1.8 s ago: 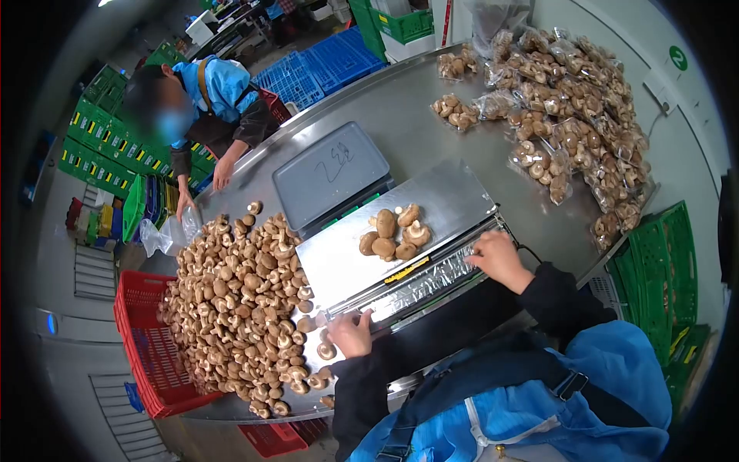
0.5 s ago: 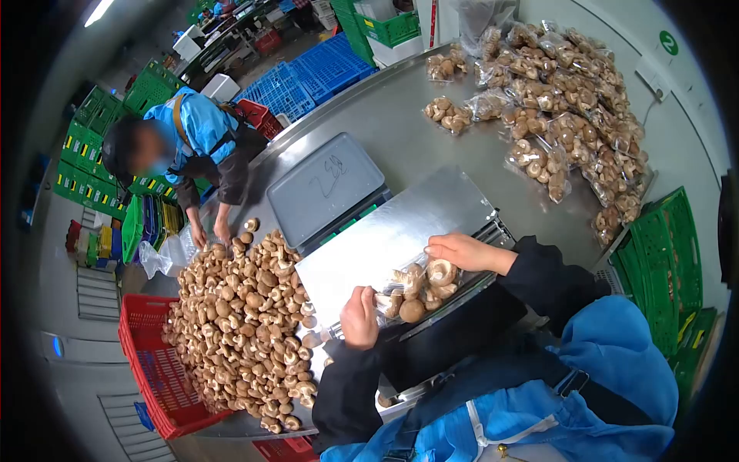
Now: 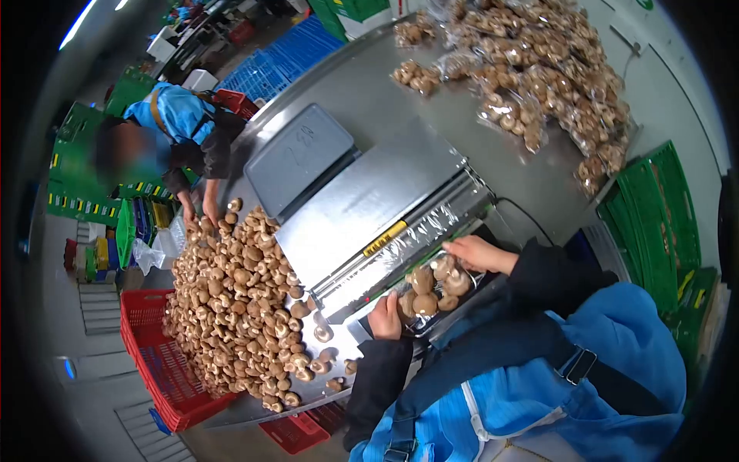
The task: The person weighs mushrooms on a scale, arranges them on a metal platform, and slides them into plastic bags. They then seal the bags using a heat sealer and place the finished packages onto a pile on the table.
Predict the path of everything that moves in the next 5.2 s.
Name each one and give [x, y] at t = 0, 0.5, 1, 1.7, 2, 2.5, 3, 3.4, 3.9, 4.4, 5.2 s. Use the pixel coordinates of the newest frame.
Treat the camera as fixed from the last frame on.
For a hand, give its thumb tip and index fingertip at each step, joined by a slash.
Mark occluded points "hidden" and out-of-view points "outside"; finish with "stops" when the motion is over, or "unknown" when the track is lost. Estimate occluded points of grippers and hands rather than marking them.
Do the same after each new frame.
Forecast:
clear tray of mushrooms: [434, 286] [445, 295] [478, 284] [524, 344] [497, 287] hidden hidden hidden hidden hidden hidden
clear tray of mushrooms: hidden hidden [272, 162] [272, 162] [272, 162] [272, 162] [272, 162] [281, 161] [299, 169] [349, 211] [348, 208]
clear plastic wrapping film: [418, 256] [406, 247] stops
left hand: [393, 292]/[393, 299] [378, 319]/[373, 326] [442, 271]/[442, 260] [534, 344]/[538, 309] [502, 310]/[503, 294] [352, 254]/[356, 252] [254, 181]/[240, 178] [276, 173]/[259, 164] [293, 190]/[269, 179] [332, 221]/[319, 205] [344, 225]/[324, 200]
right hand: [445, 245]/[448, 258] [497, 245]/[501, 242] [512, 264]/[517, 264] [517, 304]/[514, 305] [517, 290]/[498, 258] [460, 102]/[456, 106] [307, 144]/[310, 134] [291, 155]/[290, 130] [316, 170]/[318, 138] [360, 227]/[337, 205] [345, 215]/[338, 189]

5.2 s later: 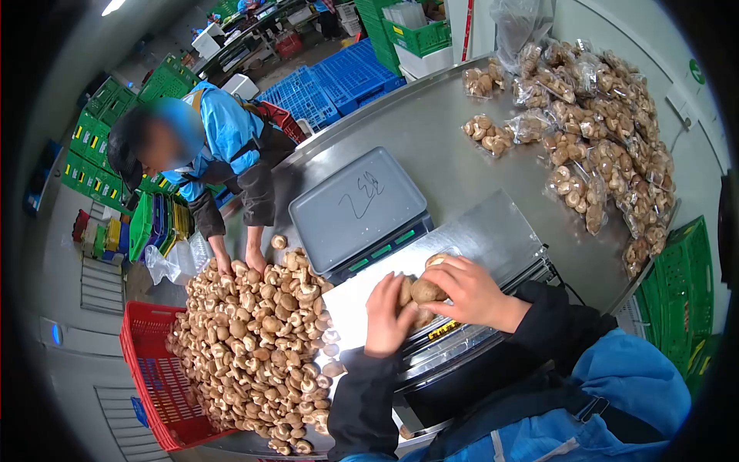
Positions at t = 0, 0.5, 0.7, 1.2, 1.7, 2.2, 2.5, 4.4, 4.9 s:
clear tray of mushrooms: [424, 290] [425, 291] [428, 291] [440, 286] [440, 286] [440, 286] [451, 314] [545, 370] [559, 428]
clear plastic wrapping film: [470, 334] [470, 334] [470, 334] [470, 334] [461, 338] [423, 253] [441, 303] [470, 331] [470, 331]
left hand: [416, 308]/[399, 277] [407, 311]/[381, 283] [425, 304]/[401, 280] [361, 356]/[358, 354] [402, 373]/[401, 376] [375, 271]/[374, 271] [409, 301]/[408, 295] [524, 348]/[523, 334] [584, 422]/[591, 402]
right hand: [430, 307]/[428, 278] [446, 289]/[447, 259] [446, 294]/[443, 267] [528, 278]/[531, 266] [525, 303]/[527, 308] [461, 212]/[461, 212] [467, 271]/[466, 267] [552, 375]/[555, 362] [581, 400]/[566, 397]

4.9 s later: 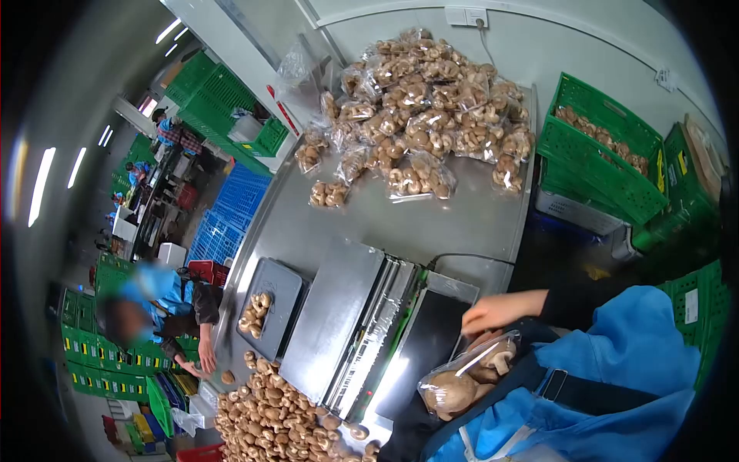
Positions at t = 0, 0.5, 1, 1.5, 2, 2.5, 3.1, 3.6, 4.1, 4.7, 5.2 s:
clear tray of mushrooms: [468, 375] [366, 199] hidden hidden hidden hidden hidden hidden hidden hidden hidden
clear tray of mushrooms: [255, 314] [255, 314] [255, 314] [254, 312] [294, 321] [319, 326] [319, 326] [334, 336] [331, 354] [416, 367] [433, 357]
clear plastic wrapping film: [369, 344] [369, 344] [369, 344] [369, 344] [369, 344] [369, 344] [317, 343] [338, 331] [339, 346] [389, 348] [370, 339]
left hand: [490, 358]/[488, 338] [418, 345]/[417, 339] [288, 361]/[292, 357] [254, 323]/[242, 324] [305, 338]/[279, 339] [322, 379]/[307, 381] [267, 386]/[278, 388] [322, 339]/[320, 338] [319, 363]/[322, 366] [395, 383]/[390, 388] [390, 389]/[387, 394]
right hand: [470, 343]/[461, 346] [384, 192]/[381, 189] [336, 254]/[339, 257] [262, 292]/[261, 281] [311, 302]/[300, 290] [365, 284]/[358, 273] [334, 260]/[338, 268] [332, 305]/[336, 301] [339, 315]/[354, 312] [420, 328]/[426, 322] [474, 287]/[476, 283]

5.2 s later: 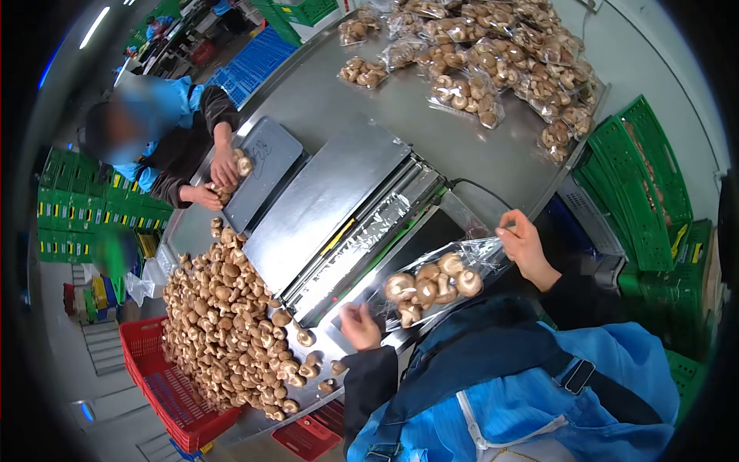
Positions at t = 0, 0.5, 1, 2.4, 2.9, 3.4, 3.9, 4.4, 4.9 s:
clear tray of mushrooms: [432, 288] [465, 291] [476, 342] hidden hidden hidden hidden hidden hidden
clear tray of mushrooms: [229, 176] [229, 176] [229, 176] [229, 176] [229, 176] [247, 169] [312, 207] [320, 204] [320, 208]
left hand: [361, 304]/[356, 309] [421, 263]/[419, 248] [473, 330]/[480, 301] [328, 271]/[332, 264] [211, 195]/[213, 196] [233, 184]/[228, 185] [290, 228]/[280, 224] [330, 230]/[290, 201] [297, 242]/[265, 224]
right hand: [497, 230]/[500, 226] [460, 295]/[457, 290] [474, 292]/[461, 287] [343, 440]/outside [245, 169]/[243, 153] [256, 165]/[249, 141] [331, 202]/[317, 169] [341, 202]/[312, 170] [357, 204]/[330, 159]

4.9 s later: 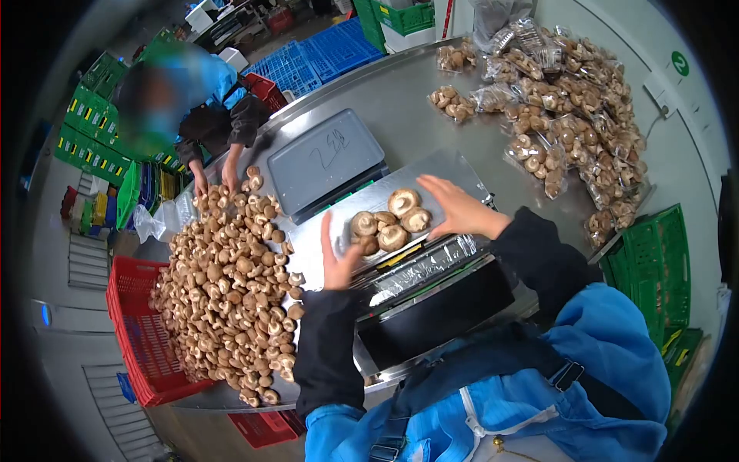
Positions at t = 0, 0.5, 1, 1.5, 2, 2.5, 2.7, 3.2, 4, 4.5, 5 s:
clear tray of mushrooms: [389, 223] [389, 223] [389, 223] [401, 260] [436, 320] [443, 324] [467, 331] [507, 346] [538, 281] [591, 160] hidden
clear plastic wrapping film: [418, 270] [413, 273] [374, 204] [393, 250] [420, 297] [418, 270] stops
left hand: [362, 250]/[333, 220] [353, 289]/[353, 297] [329, 209]/[332, 209] [358, 252]/[361, 256] [393, 311]/[393, 321] [386, 332]/[380, 337] [394, 327]/[390, 329] [496, 323]/[494, 299] [496, 331]/[499, 321] [394, 259]/[397, 257] [262, 179]/[267, 180]
right hand: [434, 235]/[424, 183] [462, 238]/[470, 241] [406, 167]/[407, 169] [416, 237]/[421, 223] [453, 297]/[467, 288] [494, 290]/[497, 288] [543, 301]/[548, 298] [522, 361]/[520, 348] [565, 278]/[561, 257] [584, 169]/[586, 154] [360, 157]/[360, 149]

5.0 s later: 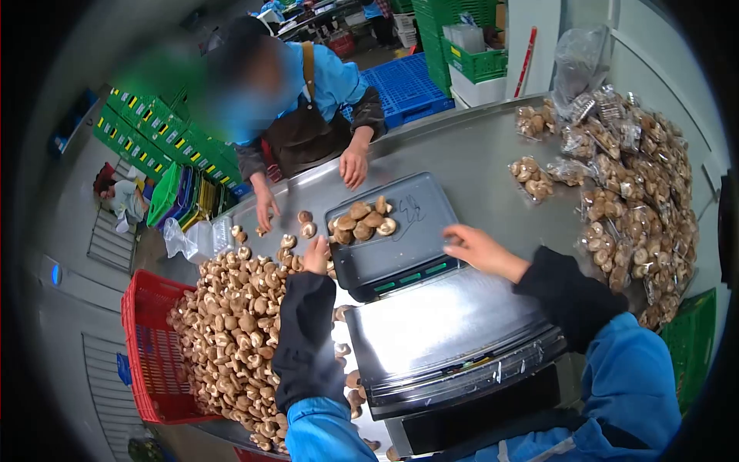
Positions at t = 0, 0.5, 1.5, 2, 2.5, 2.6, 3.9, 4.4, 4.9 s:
clear tray of mushrooms: [361, 221] [363, 220] [444, 291] [476, 325] [476, 325] [476, 325] [495, 416] [499, 421] [532, 413]
clear plastic wrapping film: [473, 379] [473, 379] [473, 379] [473, 379] [487, 381] [486, 363] [477, 365] [461, 342] [461, 342]
left hand: [319, 236]/[324, 236] [335, 230]/[330, 230] [416, 310]/[399, 290] [389, 380]/[383, 372] [402, 398]/[401, 405] [389, 385]/[393, 387] [461, 411]/[454, 415] [431, 424]/[423, 428] [516, 400]/[521, 386]
right hand: [449, 247]/[447, 234] [384, 216]/[390, 199] [482, 293]/[478, 265] [550, 331]/[554, 315] [580, 338]/[577, 350] [599, 309]/[593, 320] [526, 388]/[527, 390] [559, 393]/[563, 389] [560, 403]/[560, 400]

